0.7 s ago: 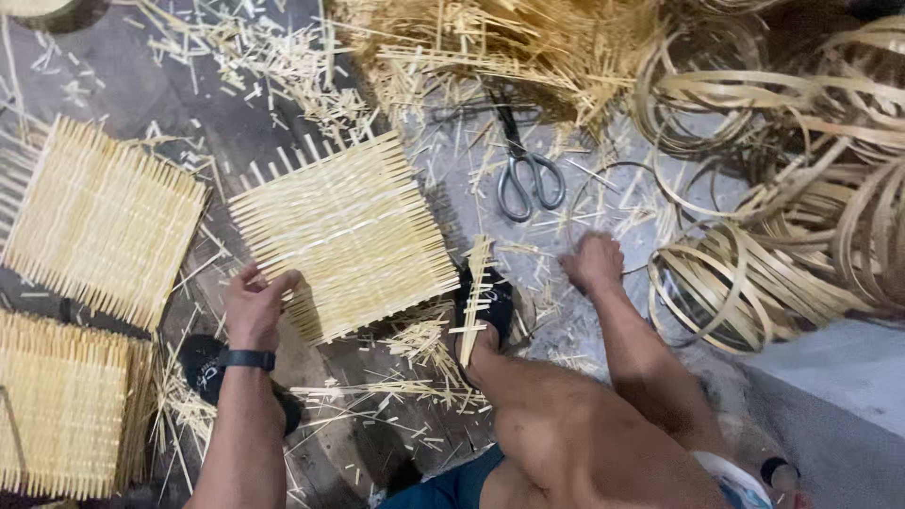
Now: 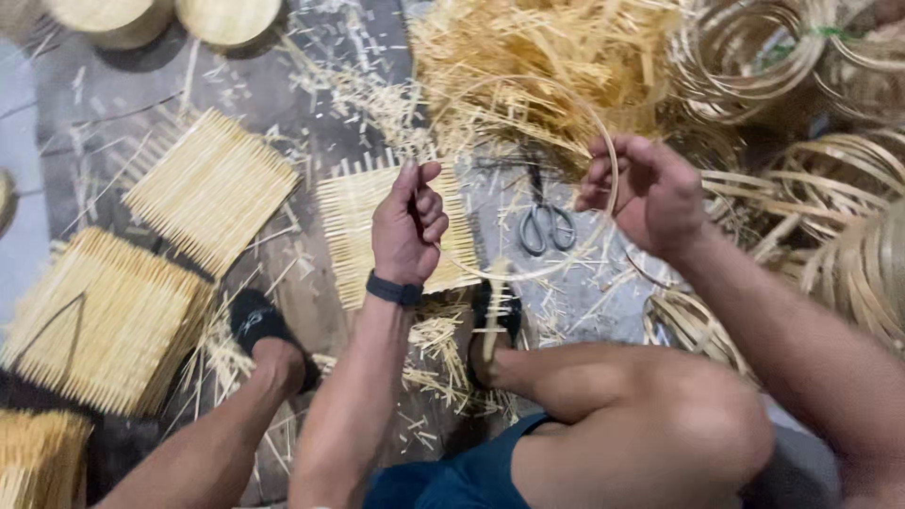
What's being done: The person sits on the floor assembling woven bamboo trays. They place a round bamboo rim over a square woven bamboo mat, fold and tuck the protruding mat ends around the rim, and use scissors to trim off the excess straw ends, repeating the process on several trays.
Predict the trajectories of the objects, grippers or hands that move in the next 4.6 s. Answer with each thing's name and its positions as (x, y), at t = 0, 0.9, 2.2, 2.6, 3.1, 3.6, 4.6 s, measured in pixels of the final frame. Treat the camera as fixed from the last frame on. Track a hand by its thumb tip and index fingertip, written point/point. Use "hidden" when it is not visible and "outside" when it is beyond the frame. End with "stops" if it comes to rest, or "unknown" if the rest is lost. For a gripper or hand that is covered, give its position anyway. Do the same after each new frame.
square woven bamboo mat: (393, 230) (393, 230) (393, 230) (393, 230) (393, 230) (403, 211) (394, 224)
round bamboo rim: (520, 177) (418, 182) (406, 235) (405, 235) (409, 236) (412, 229) (399, 227)
left hand: (407, 166)/(438, 172) (378, 187)/(363, 182) (350, 246)/(343, 243) (350, 245)/(342, 242) (354, 247)/(348, 246) (390, 181)/(392, 180) (401, 197)/(387, 189)
right hand: (638, 143)/(603, 155) (490, 121)/(469, 148) (455, 216)/(460, 208) (454, 213)/(457, 205) (455, 213)/(460, 208) (389, 303)/(378, 255) (520, 157)/(522, 152)

